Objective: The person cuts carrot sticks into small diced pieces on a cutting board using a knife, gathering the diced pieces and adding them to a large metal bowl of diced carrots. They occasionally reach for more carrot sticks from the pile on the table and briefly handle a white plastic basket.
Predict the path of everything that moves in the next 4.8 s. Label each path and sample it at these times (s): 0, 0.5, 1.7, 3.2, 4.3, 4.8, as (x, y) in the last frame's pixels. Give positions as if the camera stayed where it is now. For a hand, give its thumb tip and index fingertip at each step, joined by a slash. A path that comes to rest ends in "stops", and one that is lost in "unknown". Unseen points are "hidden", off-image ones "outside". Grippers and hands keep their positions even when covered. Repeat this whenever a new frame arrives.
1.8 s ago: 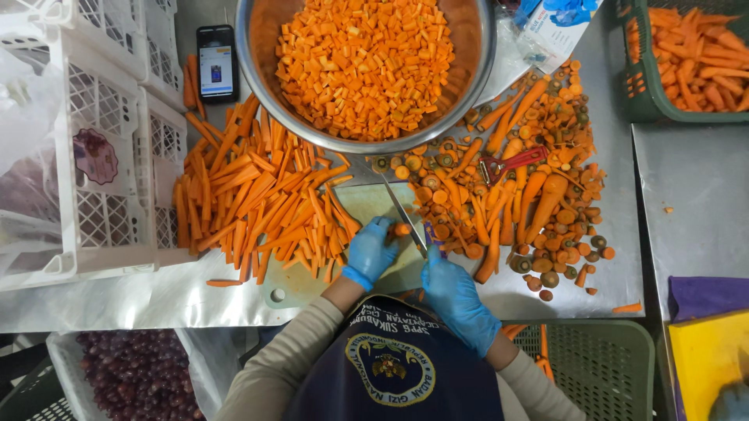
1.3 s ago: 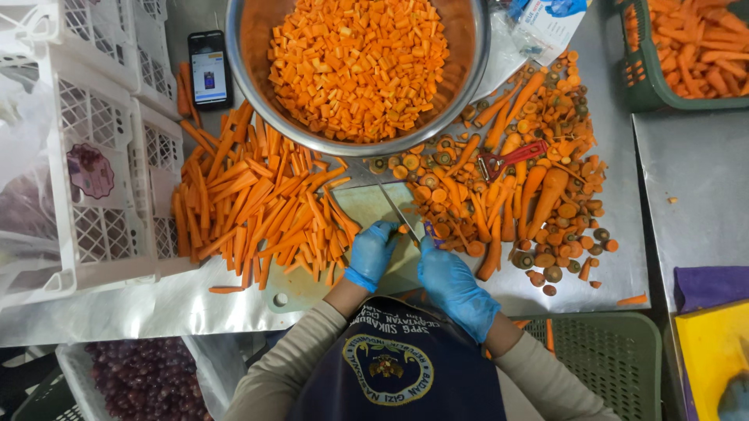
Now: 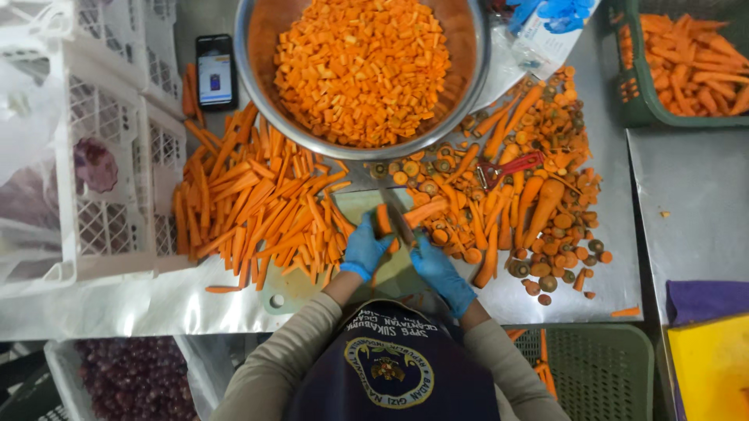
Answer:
kitchen knife: (398, 219) (394, 222) (383, 200) (436, 178) (413, 201) (405, 198)
cut carrot half: (427, 210) (427, 210) (427, 210) (427, 210) (400, 187) (404, 200)
left hand: (396, 235)/(376, 208) (397, 238)/(370, 203) (357, 197)/(374, 158) (376, 213)/(384, 200) (400, 204)/(392, 183) (398, 206)/(391, 182)
right hand: (408, 246)/(410, 230) (408, 258)/(404, 234) (400, 239)/(396, 211) (435, 217)/(449, 185) (417, 235)/(423, 242) (417, 242)/(420, 243)

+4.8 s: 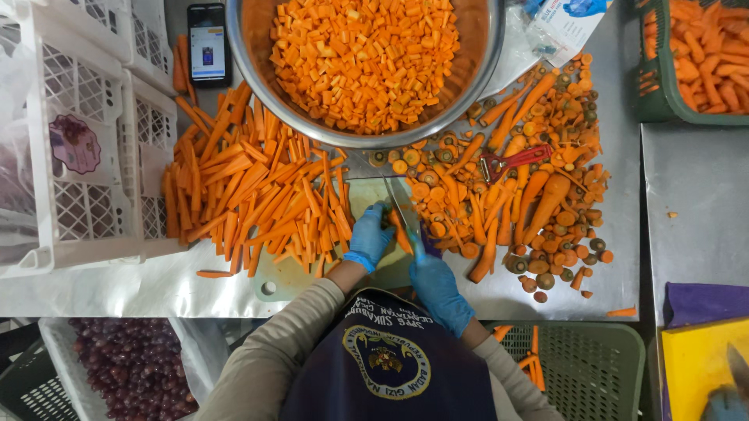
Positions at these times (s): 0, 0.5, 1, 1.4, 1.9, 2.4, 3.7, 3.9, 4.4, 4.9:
kitchen knife: (404, 218) (400, 224) (396, 226) (394, 228) (391, 223) (385, 218) (429, 231) (457, 224) (526, 253) (408, 268)
cut carrot half: (399, 230) (391, 226) (389, 236) (389, 237) (385, 228) (377, 214) hidden hidden hidden hidden
left hand: (396, 228)/(389, 205) (386, 229)/(389, 185) (369, 237)/(386, 194) (368, 239)/(382, 198) (368, 239)/(376, 195) (370, 241)/(370, 192) (291, 198)/(275, 162) (344, 201)/(334, 163) (505, 244)/(512, 242) (368, 261)/(375, 240)
right hand: (414, 263)/(417, 263) (405, 249)/(403, 220) (405, 259)/(402, 229) (410, 266)/(404, 234) (409, 263)/(402, 231) (399, 253)/(391, 218) (442, 270)/(443, 255) (453, 261)/(458, 249) (508, 287)/(512, 276) (406, 301)/(419, 284)

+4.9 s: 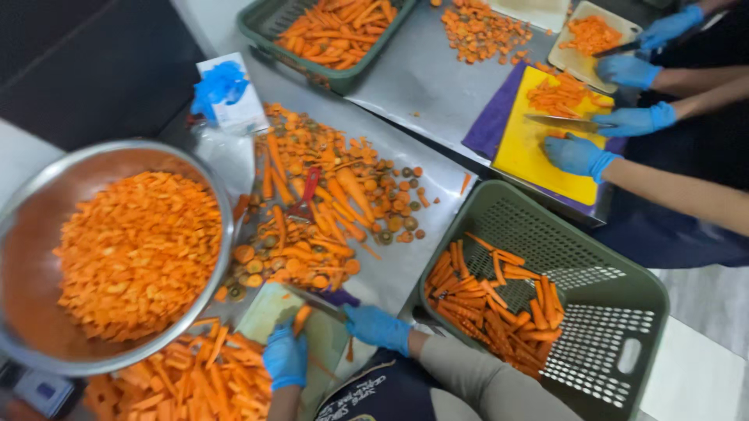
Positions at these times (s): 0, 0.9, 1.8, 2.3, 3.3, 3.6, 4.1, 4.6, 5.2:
kitchen knife: (321, 304) (272, 263) (280, 272) (288, 263) (280, 273) (276, 273) (272, 273) (267, 275) (268, 281)
slender peeled carrot: (301, 318) (288, 281) (293, 296) (287, 287) (276, 288) stops
left hand: (302, 333)/(290, 316) (295, 286)/(276, 273) (286, 316)/(278, 308) (286, 289)/(276, 282) (294, 290)/(286, 287) (294, 288)/(286, 287) (286, 288)/(279, 285) (279, 289)/(270, 285) (276, 290)/(267, 286)
right hand: (343, 322)/(340, 303) (299, 272)/(278, 259) (298, 285)/(276, 263) (320, 278)/(308, 258) (322, 288)/(312, 272) (320, 285)/(311, 271) (318, 281)/(302, 268) (310, 283)/(296, 268) (299, 290)/(300, 290)

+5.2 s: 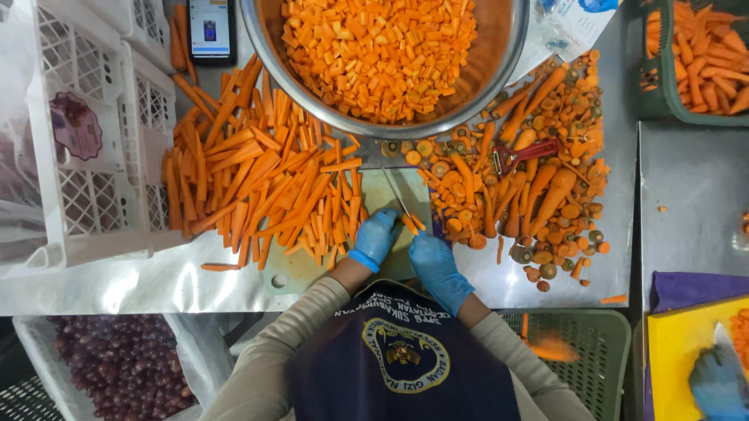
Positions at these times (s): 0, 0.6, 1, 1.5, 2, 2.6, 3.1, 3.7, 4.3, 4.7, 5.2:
kitchen knife: (404, 207) (420, 200) (431, 207) (538, 200) (517, 193) (434, 221) (457, 218) (424, 220) (494, 202) (418, 214) (478, 175)
slender peeled carrot: (408, 223) (392, 205) (398, 192) (432, 185) (388, 168) (388, 168) (388, 168) (388, 168) (388, 168) (388, 168) hidden
short carrot piece: hidden (450, 191) (450, 191) hidden hidden (414, 225) (408, 227) hidden hidden hidden hidden
left hand: (404, 223)/(403, 213) (411, 224)/(385, 187) (410, 230)/(405, 191) (417, 210)/(428, 175) (410, 209)/(411, 180) (399, 228)/(403, 221) (414, 234)/(412, 212) (416, 240)/(420, 231) (330, 217)/(334, 190) (329, 195)/(318, 164) (363, 173)/(353, 157)
right hand: (414, 243)/(415, 244) (424, 231)/(427, 220) (433, 240)/(437, 235) (509, 230)/(531, 221) (494, 221)/(515, 204) (444, 260)/(451, 248) (454, 248)/(460, 244) (435, 260)/(438, 248) (489, 232)/(499, 228) (424, 246)/(424, 232) (480, 210)/(489, 198)

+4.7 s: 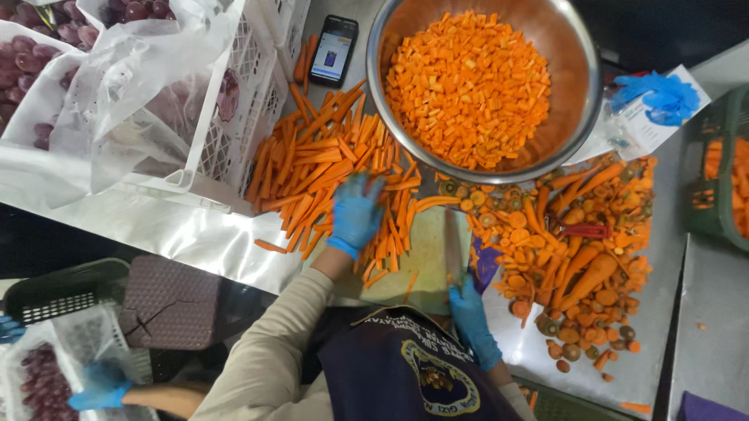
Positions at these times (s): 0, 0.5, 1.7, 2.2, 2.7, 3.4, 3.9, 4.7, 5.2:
kitchen knife: (454, 251) (519, 232) (518, 249) (503, 283) (484, 271) (459, 260) (465, 260) (467, 255) (462, 247)
small bunch of carrot sticks: hidden hidden hidden hidden hidden hidden hidden (360, 164) (310, 153)
left hand: (382, 206)/(383, 176) (415, 199)/(410, 183) (380, 261)/(393, 250) (374, 271)/(386, 256) (366, 256)/(364, 228) (355, 198)/(357, 172) (422, 208)/(411, 178) (365, 177)/(352, 151) (321, 162)/(305, 157)
right hand: (452, 282)/(454, 271) (514, 264)/(525, 257) (513, 275)/(519, 269) (501, 316)/(506, 312) (481, 301)/(487, 293) (457, 292)/(454, 284) (464, 287)/(458, 284) (467, 279)/(463, 278) (434, 253)/(437, 245)

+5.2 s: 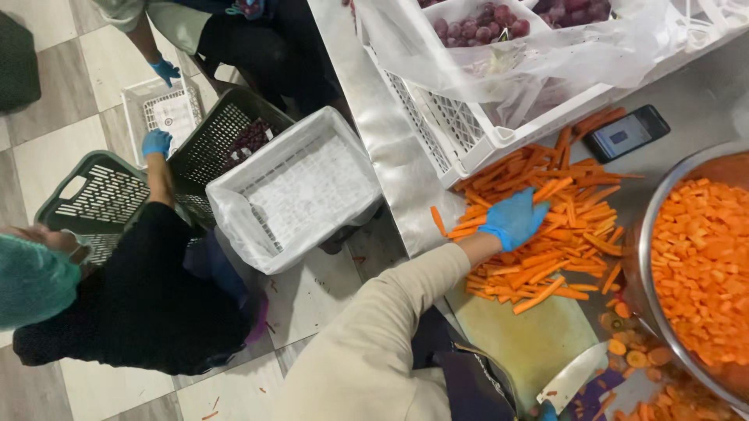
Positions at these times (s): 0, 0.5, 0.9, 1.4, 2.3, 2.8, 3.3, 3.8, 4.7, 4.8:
kitchen knife: (571, 380) (568, 386) (564, 382) (579, 382) (576, 372) (577, 369) (580, 370) (576, 349) (560, 350) (562, 347)
small bunch of carrot sticks: (552, 189) (553, 368) (542, 359) (554, 364) (553, 362) (549, 362) (553, 362) (550, 358) (539, 352) (541, 351)
left hand: (557, 205)/(541, 187) (540, 358)/(544, 356) (524, 343)/(542, 338) (529, 359)/(550, 347) (532, 357)/(548, 346) (532, 357)/(544, 349) (537, 359)/(551, 352) (540, 358)/(554, 348) stops
right hand: (540, 358)/(545, 353) (541, 401)/(562, 396) (539, 404)/(554, 402) (555, 401)/(576, 401) (552, 401)/(581, 385) (554, 399)/(584, 390) (557, 391)/(590, 378) (548, 376)/(576, 366) (535, 381)/(564, 366) (533, 381)/(562, 363)

